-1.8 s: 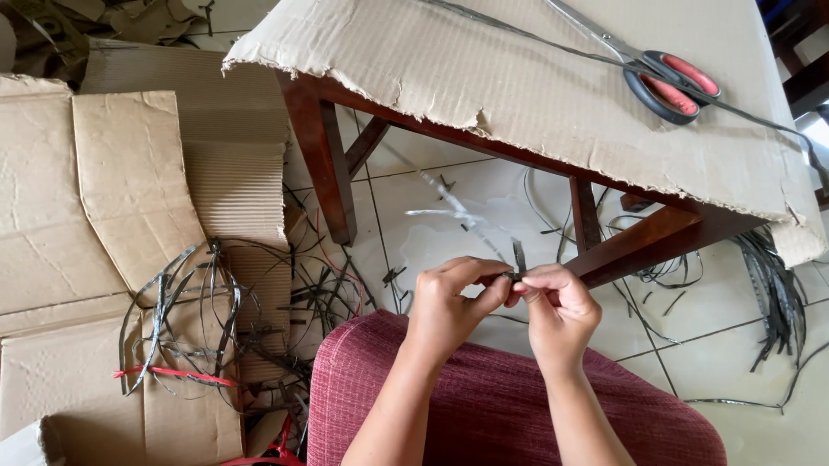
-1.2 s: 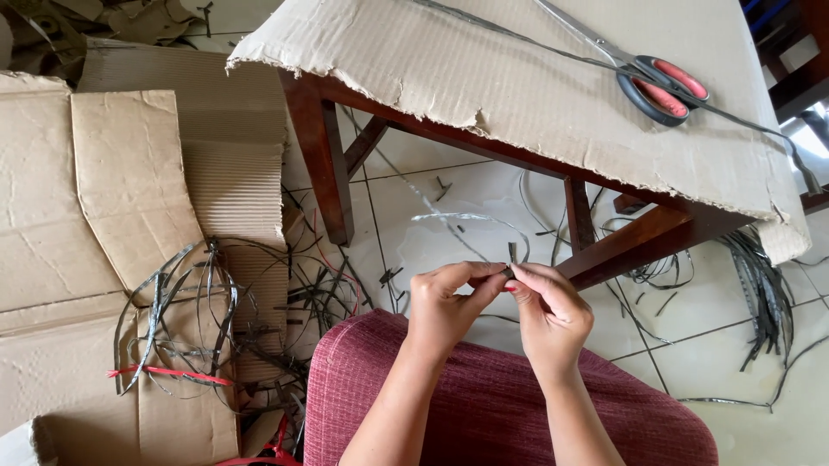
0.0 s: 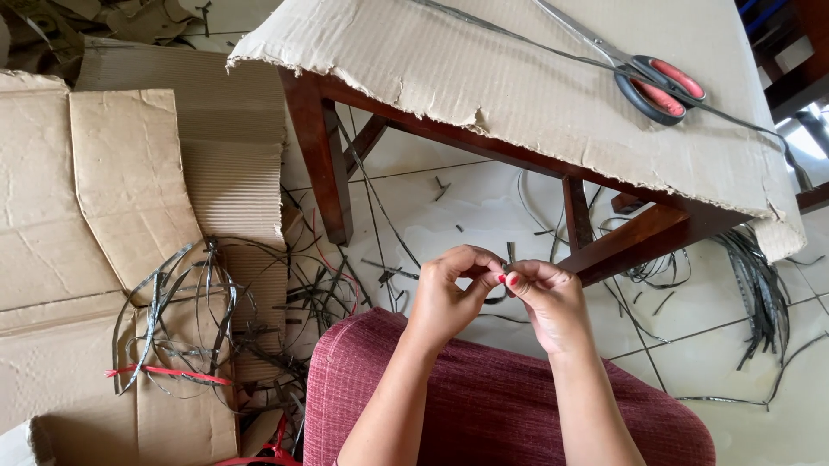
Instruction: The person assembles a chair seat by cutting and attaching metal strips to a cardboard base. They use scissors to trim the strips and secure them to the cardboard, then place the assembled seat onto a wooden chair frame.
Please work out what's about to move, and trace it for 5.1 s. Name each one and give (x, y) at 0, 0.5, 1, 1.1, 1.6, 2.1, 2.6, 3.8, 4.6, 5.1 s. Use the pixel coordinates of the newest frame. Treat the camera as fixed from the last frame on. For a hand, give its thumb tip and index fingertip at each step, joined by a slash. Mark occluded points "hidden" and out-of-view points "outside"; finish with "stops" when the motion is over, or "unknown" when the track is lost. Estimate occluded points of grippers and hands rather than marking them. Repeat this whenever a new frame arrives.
black plastic tying strip: (505, 31) (506, 30) (483, 22) (484, 24) (483, 22) (470, 13) (476, 9) (468, 28) (480, 46) (480, 38)
left hand: (504, 272)/(502, 270) (475, 257)/(478, 260) (510, 271)/(509, 258) (515, 273)/(516, 273) (493, 256)/(498, 261) (497, 257)/(504, 260) (484, 253)/(494, 258) (404, 248)/(406, 243) (405, 234)/(408, 226) (411, 229)/(422, 223)
right hand: (503, 276)/(507, 271) (499, 282)/(501, 282) (510, 278)/(510, 280) (508, 276)/(507, 278) (497, 290)/(489, 295) (502, 298)/(492, 295) (762, 150)/(785, 113) (768, 225)/(776, 220) (616, 295)/(623, 291) (450, 204)/(450, 184)

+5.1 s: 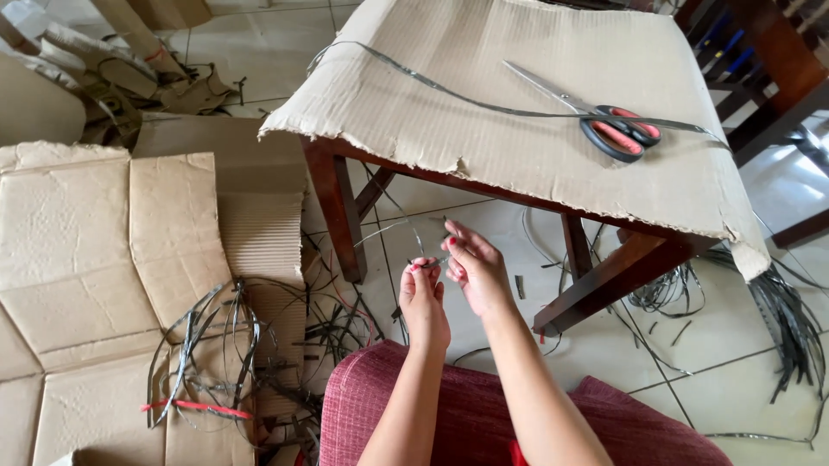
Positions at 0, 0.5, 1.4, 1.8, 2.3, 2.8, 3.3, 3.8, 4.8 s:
black plastic tying strip: (466, 100) (470, 99) (454, 107) (449, 108) (447, 109) (443, 105) (440, 99) (433, 97) (529, 122)
left hand: (414, 265)/(425, 260) (432, 263)/(428, 254) (519, 270)/(514, 271) (520, 260)/(518, 267) (524, 262)/(518, 258) (516, 264)/(510, 260) (539, 311)/(544, 301) (534, 132)/(534, 128) (727, 184)/(723, 179)
right hand: (448, 241)/(448, 224) (521, 266)/(510, 266) (541, 271)/(529, 268) (550, 344)/(534, 334) (629, 334)/(623, 329) (587, 284)/(592, 267) (624, 291)/(612, 286) (624, 291)/(620, 288) (707, 274)/(706, 276)

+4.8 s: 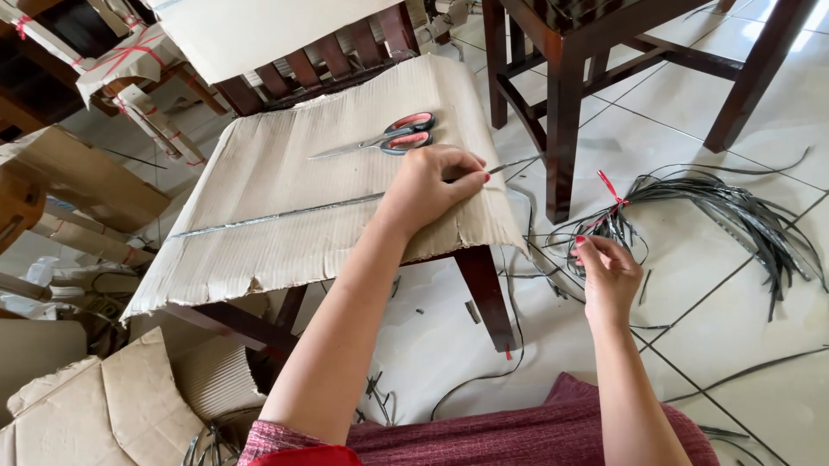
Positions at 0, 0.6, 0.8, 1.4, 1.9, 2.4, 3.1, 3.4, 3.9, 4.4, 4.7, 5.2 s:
black plastic tying strip: (324, 206) (342, 198) (337, 198) (321, 202) (319, 203) (317, 212) (313, 211) (315, 209) (307, 209) (293, 215) (302, 216) (312, 216)
left hand: (484, 182)/(480, 178) (519, 192)/(520, 189) (521, 189)/(521, 187) (511, 171)/(518, 175) (527, 182)/(527, 179) (447, 118)/(458, 132) (432, 143)/(437, 150) (427, 142)/(432, 152) (422, 141)/(424, 146) (458, 173)/(453, 176) (454, 200)/(453, 192) (467, 182)/(472, 182)
right hand: (578, 239)/(580, 240) (564, 197)/(564, 201) (535, 173)/(539, 177) (507, 195)/(512, 188) (525, 181)/(516, 187) (530, 234)/(521, 238) (548, 166)/(541, 184) (564, 198)/(561, 217) (514, 185)/(527, 220) (461, 187)/(490, 207) (462, 190)/(494, 210) (520, 189)/(534, 214)

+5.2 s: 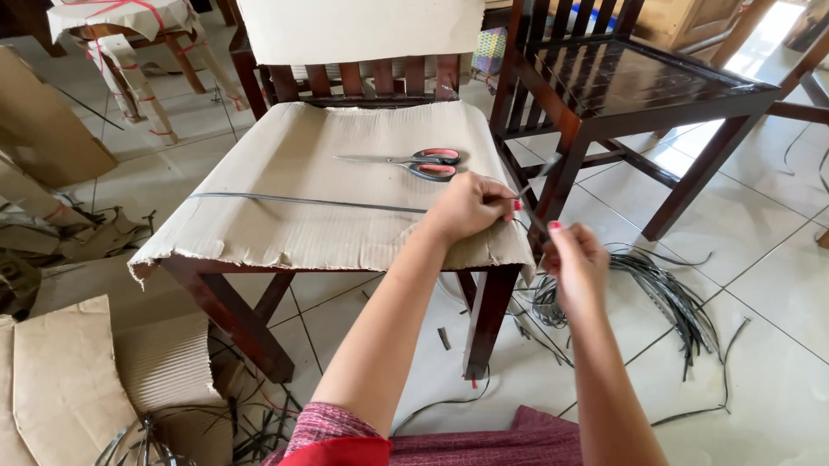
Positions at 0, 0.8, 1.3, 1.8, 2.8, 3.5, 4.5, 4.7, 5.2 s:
scissors with black and red handles: (407, 162) (407, 162) (407, 162) (407, 162) (407, 162) (407, 162) (428, 165) (451, 128) (590, 228)
left hand: (510, 207)/(516, 209) (522, 200)/(518, 217) (520, 220)/(521, 169) (513, 208)/(522, 209) (499, 225)/(502, 221) (505, 233)/(505, 231) (521, 259)/(515, 242) (520, 250)/(516, 236) (534, 215)/(508, 192)
right hand: (552, 224)/(560, 247) (531, 207)/(538, 188) (528, 205)/(524, 207) (532, 207)/(527, 203) (549, 221)/(545, 218) (531, 206)/(525, 205) (449, 177)/(453, 157) (468, 157)/(475, 140) (572, 256)/(584, 256)

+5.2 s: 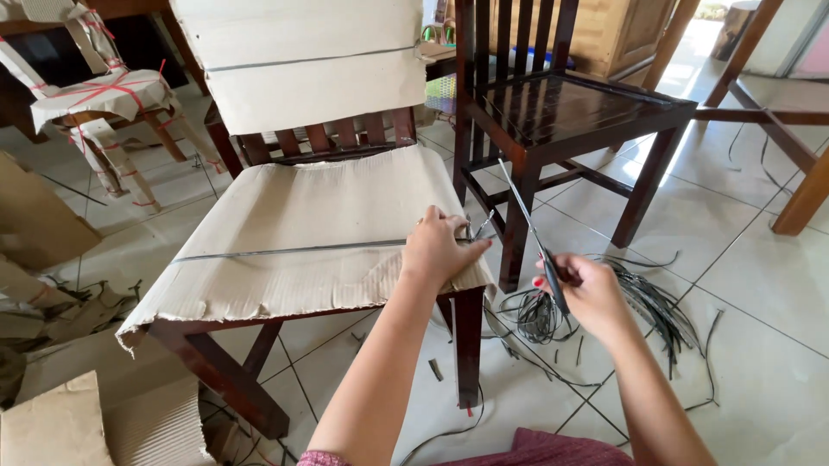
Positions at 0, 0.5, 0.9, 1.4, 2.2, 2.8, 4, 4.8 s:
black plastic tying strip: (324, 247) (329, 246) (328, 245) (324, 248) (325, 246) (321, 248) (338, 256) (336, 261)
scissors with black and red handles: (541, 252) (557, 309) (547, 289) (549, 273) (554, 276) (526, 259) (535, 444) (443, 440)
left hand: (490, 246)/(466, 227) (492, 249)/(475, 218) (466, 196)/(455, 200) (488, 216)/(442, 158) (485, 221)/(483, 221) (487, 207)/(475, 202) (452, 390)/(449, 381) (251, 283)/(192, 267)
right hand: (530, 280)/(541, 279) (560, 337)/(550, 326) (577, 332)/(573, 301) (576, 308)/(591, 292) (582, 304)/(599, 311) (546, 285)/(561, 268) outside (464, 258)/(479, 230)

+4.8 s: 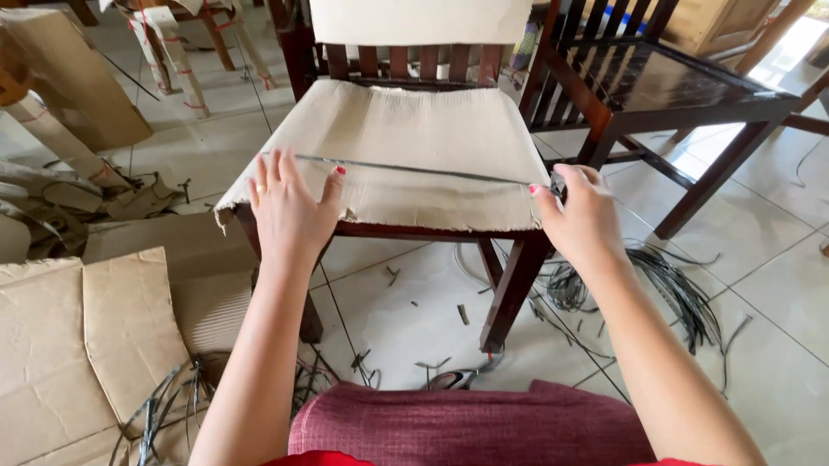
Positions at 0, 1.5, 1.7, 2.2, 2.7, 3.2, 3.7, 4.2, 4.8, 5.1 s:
black plastic tying strip: (421, 171) (394, 165) (399, 159) (408, 153) (406, 147) (401, 113) (410, 112) (411, 105) (413, 110) (429, 120)
left hand: (341, 175)/(289, 150) (306, 155)/(272, 175) (322, 145)/(269, 160) (327, 141)/(271, 162) (334, 140)/(272, 154) (339, 118)/(290, 133) (323, 106)/(306, 104) (341, 127)/(323, 96) (350, 105)/(332, 101) (337, 115)/(336, 114)
right hand: (537, 194)/(557, 170) (506, 160)/(556, 160) (487, 152)/(543, 156) (505, 160)/(552, 168) (492, 153)/(536, 167) (469, 118)/(523, 126) (484, 105)/(515, 108) (479, 127)/(484, 115) (487, 89)/(511, 119) (526, 116)/(521, 123)

